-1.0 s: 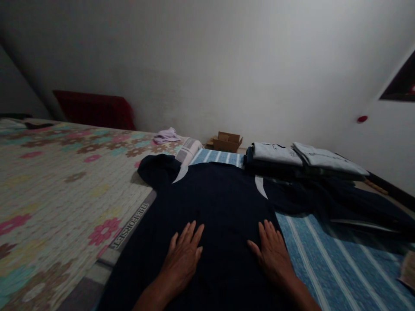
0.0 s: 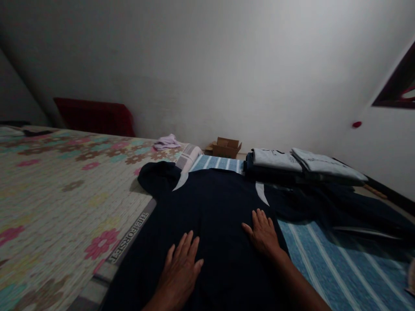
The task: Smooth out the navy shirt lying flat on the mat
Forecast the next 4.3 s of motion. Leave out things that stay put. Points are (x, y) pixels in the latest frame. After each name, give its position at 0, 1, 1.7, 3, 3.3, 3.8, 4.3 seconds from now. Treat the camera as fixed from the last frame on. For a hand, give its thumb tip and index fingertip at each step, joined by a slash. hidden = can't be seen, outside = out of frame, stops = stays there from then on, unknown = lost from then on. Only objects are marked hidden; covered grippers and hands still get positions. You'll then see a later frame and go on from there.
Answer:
navy shirt with white trim: (214, 229) (214, 230) (212, 232) (212, 236) (212, 234) (217, 240) (221, 245)
left hand: (199, 260)/(198, 239) (160, 233)/(162, 225) (150, 228)/(147, 231) (130, 254)/(126, 260) (129, 254)/(125, 260) (131, 272)/(125, 271) (134, 296)/(135, 290)
right hand: (243, 222)/(253, 211) (205, 243)/(212, 223) unknown

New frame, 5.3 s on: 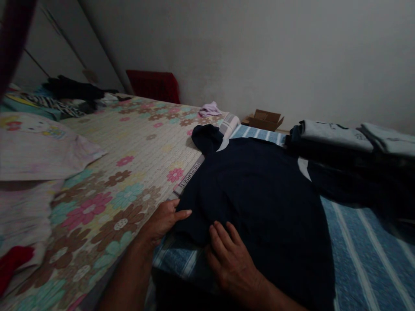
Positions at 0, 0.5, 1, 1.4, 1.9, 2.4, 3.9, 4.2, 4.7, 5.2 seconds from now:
navy shirt with white trim: (253, 197) (254, 196) (249, 193) (251, 188) (248, 186) (249, 191) (247, 184) (248, 182) (248, 177) (247, 177)
left hand: (194, 211)/(196, 205) (194, 211)/(193, 208) (183, 210)/(176, 214) (223, 202)/(224, 198) (226, 202)/(227, 191) (222, 207)/(226, 193) (246, 192)/(241, 179) (250, 190)/(245, 177) (258, 179)/(254, 169) (259, 167)/(254, 159)
right hand: (210, 261)/(206, 247) (198, 258)/(199, 245) (199, 268)/(202, 258) (269, 225)/(264, 225) (316, 201)/(317, 209) (318, 201)/(320, 206) (313, 200)/(313, 206) (307, 193)/(309, 198) (258, 180)/(261, 172) (260, 171)/(264, 163)

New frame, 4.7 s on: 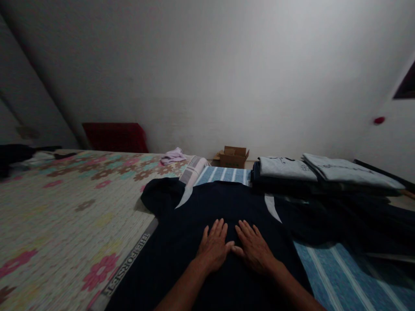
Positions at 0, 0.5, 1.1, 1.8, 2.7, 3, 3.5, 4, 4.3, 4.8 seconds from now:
navy shirt with white trim: (220, 242) (221, 240) (221, 239) (224, 238) (224, 243) (223, 248) (223, 251) (222, 258) (220, 256) (219, 253)
left hand: (232, 243)/(228, 226) (232, 222)/(227, 211) (234, 219)/(227, 208) (233, 203)/(225, 193) (226, 200)/(218, 191) unknown
right hand: (231, 246)/(235, 229) (233, 228)/(238, 214) (236, 216)/(243, 205) (237, 210)/(244, 200) unknown

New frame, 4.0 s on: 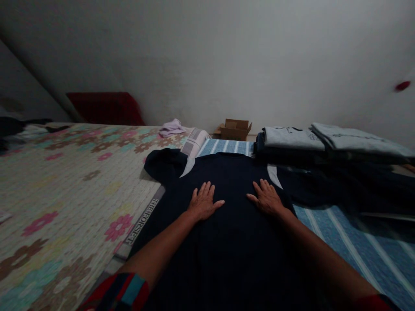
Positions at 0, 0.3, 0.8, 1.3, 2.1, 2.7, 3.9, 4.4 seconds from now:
left hand: (223, 201)/(214, 187) (211, 198)/(198, 186) (206, 197)/(194, 186) (206, 198)/(194, 187) (211, 214)/(203, 198) (204, 220)/(201, 204) (261, 259)/(271, 246) (265, 267)/(272, 245)
right hand: (247, 196)/(254, 184) (253, 198)/(259, 187) (253, 198)/(259, 186) (250, 193)/(258, 182) (246, 246)/(250, 219) (304, 287)/(295, 273) (294, 305)/outside outside

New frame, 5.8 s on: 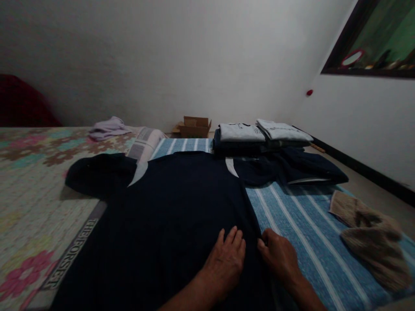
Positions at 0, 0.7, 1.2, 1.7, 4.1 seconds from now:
navy shirt with white trim: (182, 219) (183, 219) (184, 217) (181, 222) (178, 235)
left hand: (242, 262)/(248, 243) (252, 250)/(251, 228) (259, 252)/(243, 214) (262, 254)/(246, 216) outside/(188, 297)
right hand: (261, 239)/(262, 244) (256, 225)/(256, 230) (250, 208)/(252, 215) (250, 218)/(255, 223) (216, 251)/(205, 246)

